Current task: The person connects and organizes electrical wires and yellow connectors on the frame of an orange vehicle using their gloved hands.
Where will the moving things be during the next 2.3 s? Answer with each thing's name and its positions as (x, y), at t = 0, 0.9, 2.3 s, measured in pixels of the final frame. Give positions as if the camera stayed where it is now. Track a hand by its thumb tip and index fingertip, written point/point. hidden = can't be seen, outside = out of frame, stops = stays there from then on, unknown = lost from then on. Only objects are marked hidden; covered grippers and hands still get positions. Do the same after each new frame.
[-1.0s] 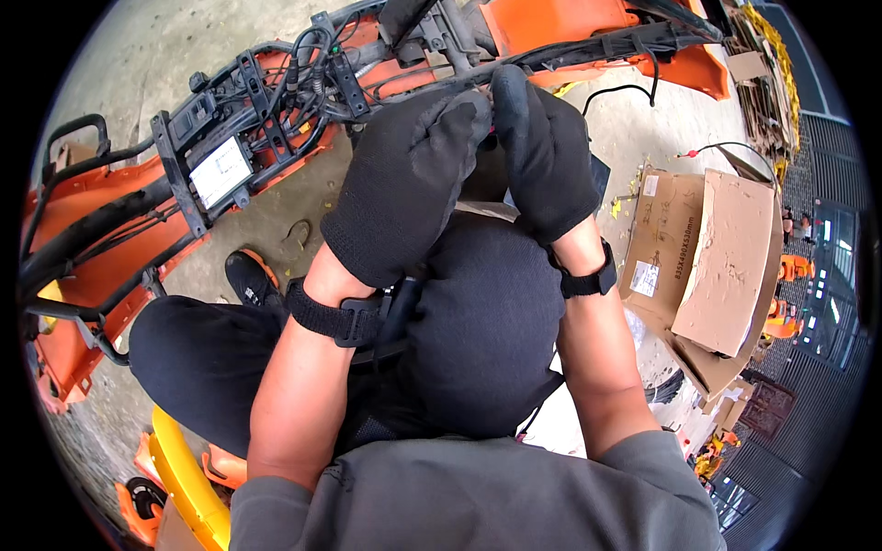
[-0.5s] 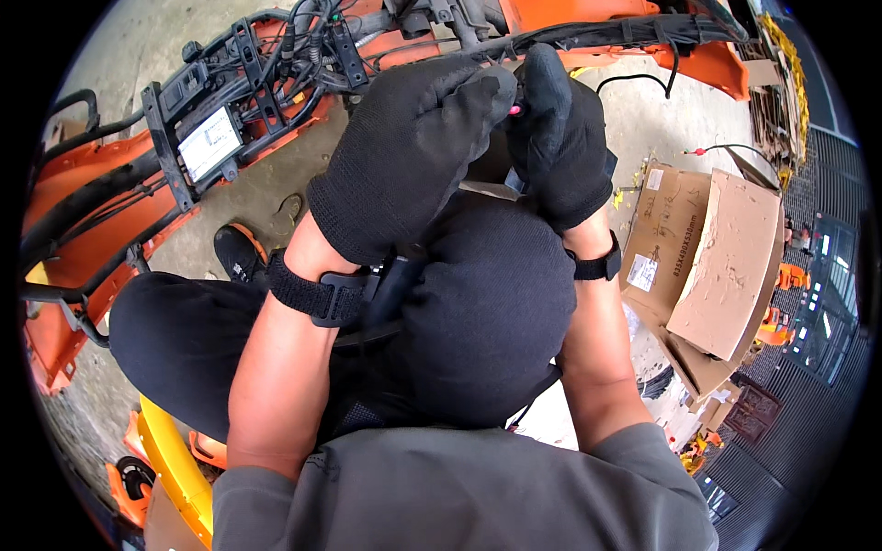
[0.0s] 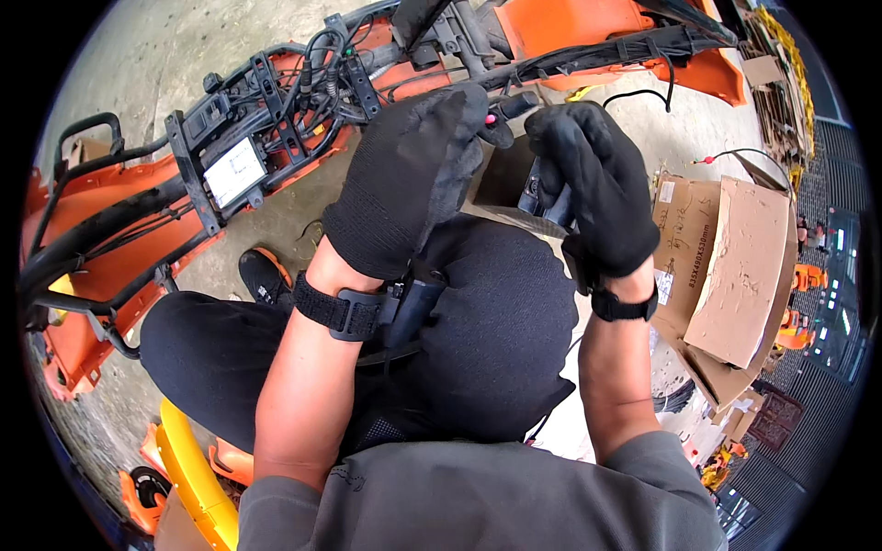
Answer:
black wire with red connector: (492, 121) (501, 114) (531, 147)
left hand: (461, 153)/(482, 98) (466, 144)/(493, 90) (528, 128)/(524, 131)
right hand: (563, 123)/(537, 130) (539, 144)/(518, 154) (543, 191)/(534, 163)

